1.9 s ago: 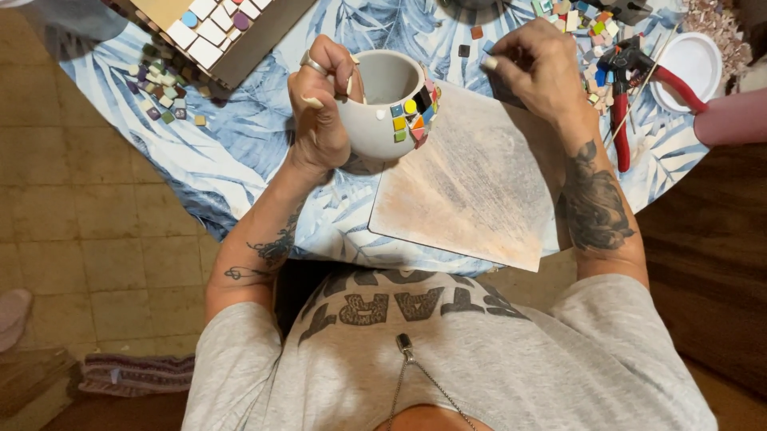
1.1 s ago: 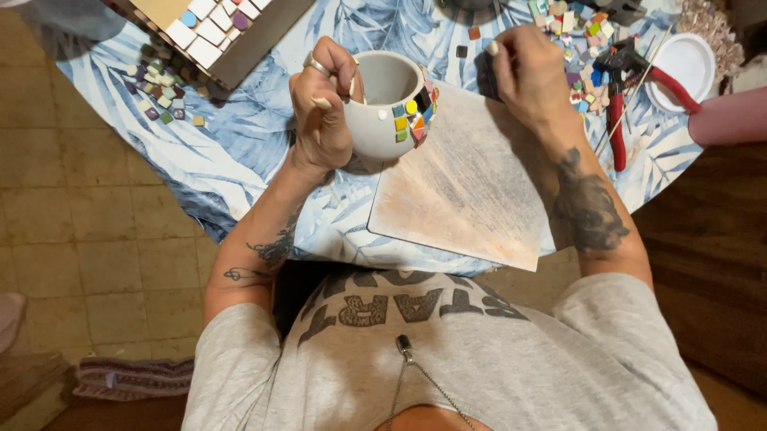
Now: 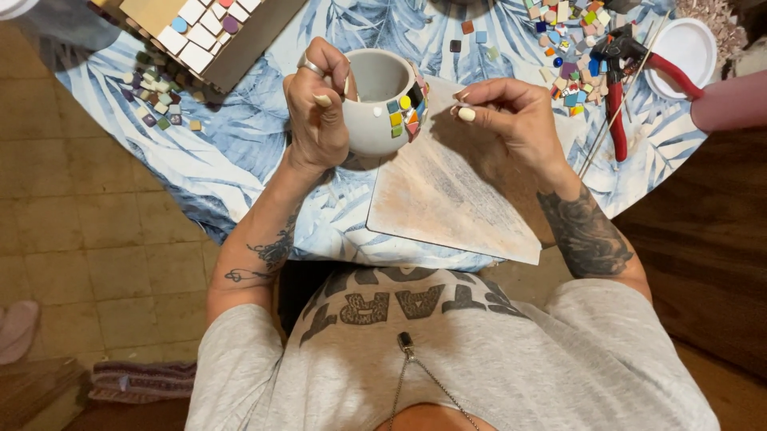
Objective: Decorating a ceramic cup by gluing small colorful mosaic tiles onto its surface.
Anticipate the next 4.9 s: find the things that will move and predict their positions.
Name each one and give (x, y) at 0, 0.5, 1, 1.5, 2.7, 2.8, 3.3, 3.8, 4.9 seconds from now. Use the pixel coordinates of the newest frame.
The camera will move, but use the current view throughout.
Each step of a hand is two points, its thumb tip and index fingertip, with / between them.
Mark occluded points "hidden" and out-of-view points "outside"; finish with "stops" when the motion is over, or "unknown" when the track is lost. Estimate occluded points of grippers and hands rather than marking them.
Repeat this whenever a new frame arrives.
lilac square tile: (460, 104) (465, 119) (459, 125) (393, 128) (384, 127) (384, 127) (385, 127) (385, 128) (383, 134)
left hand: (327, 100)/(346, 87) (332, 100)/(347, 88) (334, 101)/(349, 91) (329, 110)/(351, 101) (342, 126)/(355, 108) (340, 127)/(354, 108) (344, 127)/(353, 107) stops
right hand: (466, 113)/(467, 97) (462, 130)/(488, 98) (460, 132)/(467, 120) (389, 133)/(412, 96) (377, 131)/(379, 116) (378, 129)/(380, 114) (379, 129)/(381, 115) (381, 131)/(382, 116) (395, 147)/(397, 94)

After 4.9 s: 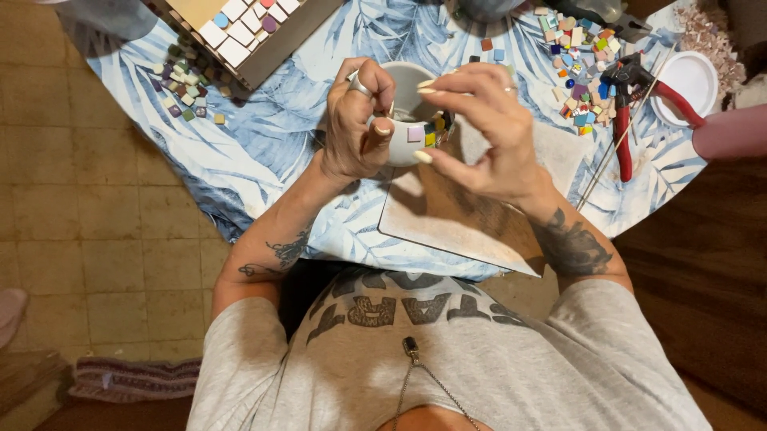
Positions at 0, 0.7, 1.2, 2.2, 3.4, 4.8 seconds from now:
left hand: (381, 129)/(386, 111) (383, 136)/(390, 116) (383, 139)/(390, 118) (386, 135)/(390, 116) (384, 137)/(389, 118) (366, 117)/(381, 99)
right hand: (422, 149)/(428, 99) (431, 157)/(427, 144) (425, 158)/(440, 130) (410, 140)/(415, 123) (436, 163)/(428, 143) (555, 66)/(557, 82)

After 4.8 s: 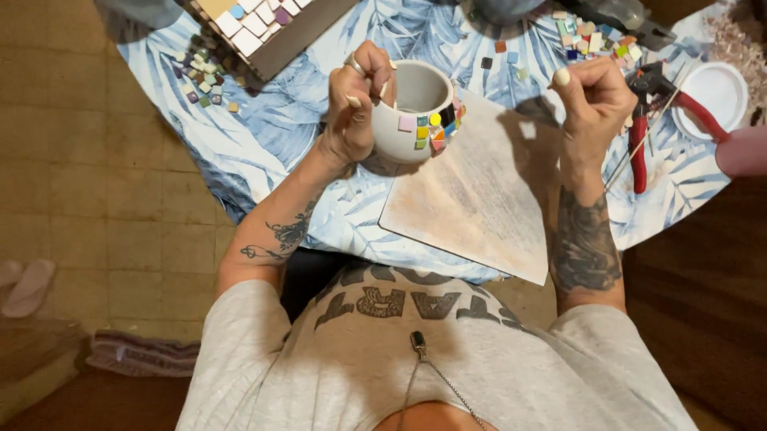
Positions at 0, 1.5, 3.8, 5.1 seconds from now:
white ceramic cup with mosaic tiles: (413, 111) (423, 104) (412, 97) (402, 125)
lilac square tile: (406, 123) (421, 119) (405, 100) (393, 118)
small light blue tile: hidden hidden (569, 25) (495, 193)
left hand: (358, 102)/(381, 89) (375, 111)/(389, 96) (356, 72)/(373, 74) (336, 84)/(370, 81)
right hand: (563, 66)/(565, 83) (620, 60)/(616, 49) (589, 27)/(584, 26) (503, 195)/(500, 185)

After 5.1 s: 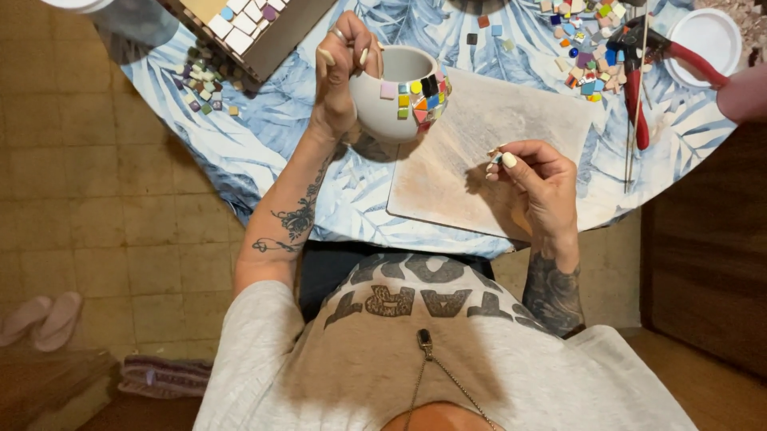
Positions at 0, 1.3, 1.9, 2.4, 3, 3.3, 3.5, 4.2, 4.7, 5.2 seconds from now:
white ceramic cup with mosaic tiles: (398, 95) (388, 78) (395, 71) (399, 69) (400, 69) (399, 71) (399, 70) (389, 66) stops
lilac square tile: (388, 90) (396, 82) (405, 83) (405, 83) (407, 84) (405, 81) (402, 79) (395, 81) stops
left hand: (331, 58)/(362, 59) (348, 65)/(371, 64) (365, 66)/(376, 68) (368, 66)/(376, 67) (368, 67)/(377, 72) (366, 67)/(374, 73) (360, 70)/(371, 75) (354, 81)/(366, 75) stops
right hand: (505, 159)/(502, 150) (403, 96)/(408, 63) (393, 87)/(399, 75) (393, 89)/(399, 73) (394, 89)/(400, 77) (400, 92)/(401, 61) (467, 10)/outside (429, 99)/(414, 93) (429, 86)/(404, 87) (426, 87)/(404, 86)

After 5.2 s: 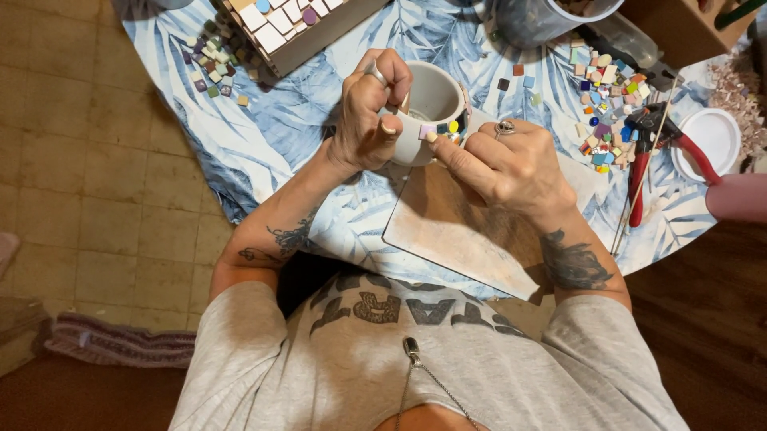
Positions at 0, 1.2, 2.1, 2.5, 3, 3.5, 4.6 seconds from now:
white ceramic cup with mosaic tiles: (424, 113) (423, 112) (422, 116) (423, 125) (413, 128) (414, 127) (416, 119)
lilac square tile: (428, 129) (427, 129) (420, 127) (408, 124) (382, 112) (382, 112) (404, 108)
left hand: (389, 128)/(397, 108) (388, 126)/(397, 109) (374, 113)/(392, 98) (348, 84)/(391, 86) (315, 55)/(377, 74) (315, 59)/(376, 79) (342, 67)/(385, 75)
right hand: (455, 140)/(434, 134) (449, 138)/(434, 135) (538, 168)/(521, 159) (650, 162)/(616, 131) (671, 144)/(644, 104) (633, 125)/(608, 96) (574, 108)/(568, 89)

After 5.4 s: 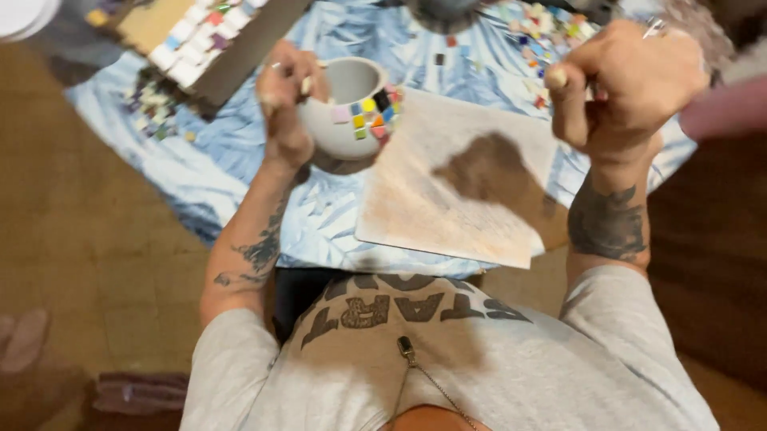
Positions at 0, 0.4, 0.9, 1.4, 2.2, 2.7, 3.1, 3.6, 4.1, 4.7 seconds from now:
white ceramic cup with mosaic tiles: (349, 108) (352, 91) (340, 92) (329, 100) (329, 92) stops
lilac square tile: (340, 114) (363, 116) (349, 126) (336, 138) (338, 131) stops
worn rectangular work board: (459, 177) (459, 177) (444, 177) (522, 177) hidden hidden hidden hidden hidden hidden
left hand: (280, 106)/(305, 91) (333, 124)/(325, 98) (326, 127)/(314, 104) (317, 147)/(306, 110) (311, 222)/(311, 176) (357, 233)/(341, 218) (414, 226)/(399, 220) (493, 225)/(497, 196) (483, 192)/(481, 176) (478, 148)/(467, 150)
right hand: (561, 67)/(569, 91) (704, 110)/(684, 132) (565, 158)/(575, 141) (631, 191)/(640, 191) unknown

